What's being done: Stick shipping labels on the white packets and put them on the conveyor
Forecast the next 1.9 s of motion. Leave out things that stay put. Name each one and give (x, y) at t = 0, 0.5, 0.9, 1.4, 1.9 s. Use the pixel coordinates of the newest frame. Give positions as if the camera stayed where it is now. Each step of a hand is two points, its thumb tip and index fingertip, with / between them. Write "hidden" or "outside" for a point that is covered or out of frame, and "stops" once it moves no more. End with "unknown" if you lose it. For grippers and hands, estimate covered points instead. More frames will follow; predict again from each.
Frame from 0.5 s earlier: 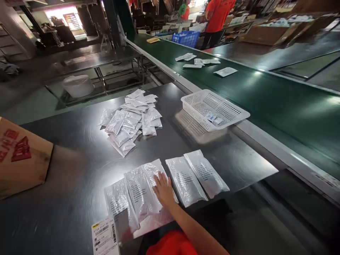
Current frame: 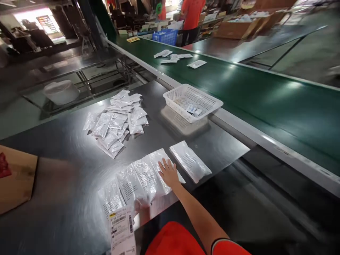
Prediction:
stack of shipping labels: hidden (142, 223) (184, 186) (205, 189) hidden
white packet: (190, 161) (183, 158) (185, 160) stops
right hand: (161, 169)/(159, 160) (180, 165)/(179, 158) (184, 168)/(177, 162) (202, 178)/(198, 179) (176, 153)/(174, 151)

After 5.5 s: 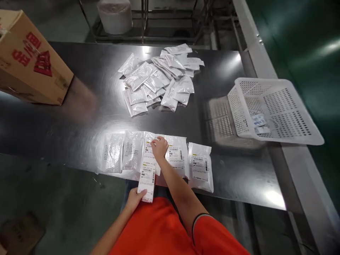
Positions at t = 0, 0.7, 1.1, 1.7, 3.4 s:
stack of shipping labels: hidden (124, 179) (119, 187) hidden hidden
right hand: (153, 141)/(153, 143) (140, 162)/(141, 159) (119, 173)/(120, 171) (132, 139)/(133, 139) (110, 146)/(111, 148)

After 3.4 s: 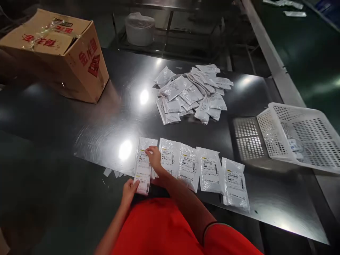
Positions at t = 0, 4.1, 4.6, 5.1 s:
bunch of labeled white packets: hidden (270, 194) outside hidden
right hand: (146, 151)/(145, 152) (251, 195)/(253, 195) unknown

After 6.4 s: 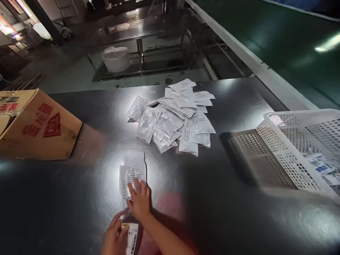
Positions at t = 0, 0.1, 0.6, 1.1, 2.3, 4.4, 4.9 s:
stack of shipping labels: (129, 238) (131, 237) (128, 242) (143, 236) hidden hidden hidden
white packet: (125, 184) (124, 186) (119, 192) (111, 196) stops
white packet: (136, 174) (136, 176) (141, 192) (134, 198) stops
white packet: (148, 125) (148, 125) (148, 125) (142, 139) (156, 202) stops
white packet: hidden hidden hidden hidden (170, 146) (182, 200) (181, 201)
white packet: hidden hidden hidden hidden hidden (208, 127) (209, 138)
white packet: hidden hidden hidden hidden hidden (205, 139) (210, 149)
left hand: (127, 227)/(127, 229) (128, 224)/(129, 228) (129, 225)/(127, 231) (141, 236)/(138, 238) unknown
right hand: (127, 199)/(129, 182) (133, 200)/(133, 183) (138, 217)/(135, 202) (142, 157)/(139, 149) (174, 167)/(174, 156) (199, 157)/(201, 146) (216, 159)/(211, 147)

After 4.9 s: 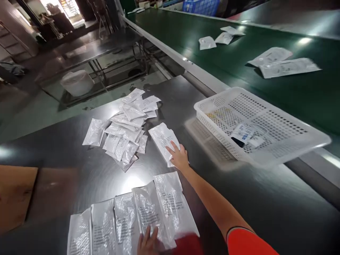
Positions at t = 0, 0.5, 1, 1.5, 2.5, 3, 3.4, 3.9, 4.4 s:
white packet: (161, 140) (203, 211) (203, 211) (203, 211) (203, 211) (203, 211) (203, 211) (203, 211) (206, 214)
white packet: (168, 148) (218, 196) (227, 203) (241, 213) (241, 213) (258, 228) (251, 222) stops
shipping label: hidden hidden hidden hidden (232, 208) (252, 223) stops
shipping label: hidden hidden hidden hidden hidden hidden hidden (202, 211) (206, 217)
right hand: (173, 157)/(166, 147) (247, 238)/(235, 215) (232, 237)/(227, 221) (250, 234)/(237, 216) (233, 196)/(229, 186) (241, 229)/(231, 229) outside (197, 191)/(196, 192) (198, 225)/(192, 208)

